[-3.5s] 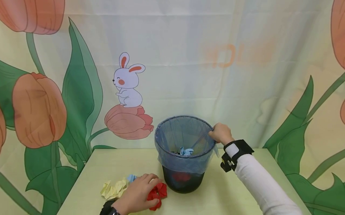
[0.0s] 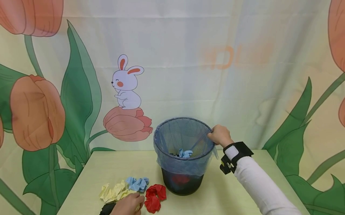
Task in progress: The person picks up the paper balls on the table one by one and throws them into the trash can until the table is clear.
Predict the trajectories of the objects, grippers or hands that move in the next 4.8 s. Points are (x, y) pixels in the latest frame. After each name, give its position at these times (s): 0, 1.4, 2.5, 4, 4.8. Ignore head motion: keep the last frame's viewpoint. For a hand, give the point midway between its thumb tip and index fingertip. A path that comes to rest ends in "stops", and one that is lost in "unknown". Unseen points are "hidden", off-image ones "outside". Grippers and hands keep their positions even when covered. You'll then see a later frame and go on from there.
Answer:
yellow crumpled paper ball: (137, 207) (141, 167) (151, 142) (179, 131) (182, 133)
left hand: (140, 198) (143, 162) (152, 141) (175, 131) (179, 133)

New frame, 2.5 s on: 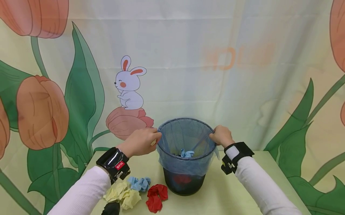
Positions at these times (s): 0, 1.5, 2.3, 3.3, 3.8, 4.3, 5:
yellow crumpled paper ball: (153, 142) (181, 131) (183, 134) (184, 136) (183, 138) (176, 151) (176, 151)
left hand: (154, 141) (177, 131) (181, 133) (185, 134) (185, 135) (182, 135) (167, 138)

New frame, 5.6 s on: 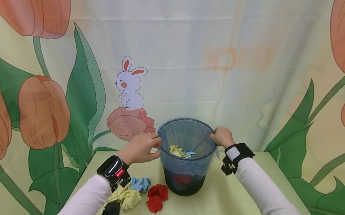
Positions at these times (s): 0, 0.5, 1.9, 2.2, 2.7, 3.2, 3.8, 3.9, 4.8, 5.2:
red crumpled paper ball: (157, 198) (157, 198) (161, 197) (161, 199) (162, 200) (163, 201) (164, 206) (164, 207) (160, 198) (155, 186)
left hand: (156, 146) (156, 156) (162, 187) (162, 190) (162, 190) (162, 193) (162, 196) (162, 197) (158, 190) (154, 179)

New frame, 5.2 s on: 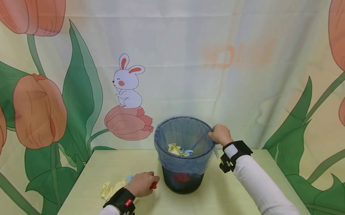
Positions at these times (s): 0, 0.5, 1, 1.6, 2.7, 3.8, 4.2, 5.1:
red crumpled paper ball: (154, 185) (147, 167) (144, 153) (144, 141) (166, 131) (191, 136) (195, 137) (194, 137)
left hand: (152, 178) (147, 162) (145, 150) (145, 139) (163, 131) (186, 135) (190, 135) (191, 136)

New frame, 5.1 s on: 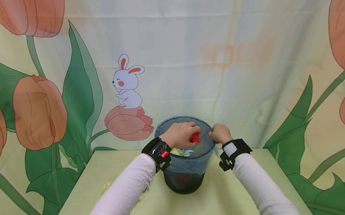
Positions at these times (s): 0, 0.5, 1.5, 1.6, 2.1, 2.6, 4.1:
red crumpled paper ball: (195, 137) (195, 137) (194, 147) stops
left hand: (191, 136) (191, 135) (181, 136) (179, 136) (169, 140) (157, 148) (134, 181)

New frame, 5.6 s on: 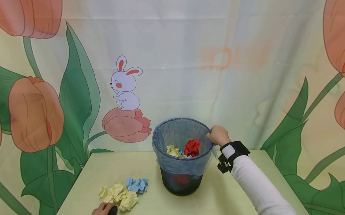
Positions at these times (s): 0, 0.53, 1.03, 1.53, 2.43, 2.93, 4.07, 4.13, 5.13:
black crumpled paper ball: hidden hidden hidden hidden (118, 196) (125, 185) (135, 160) (136, 160) (141, 145)

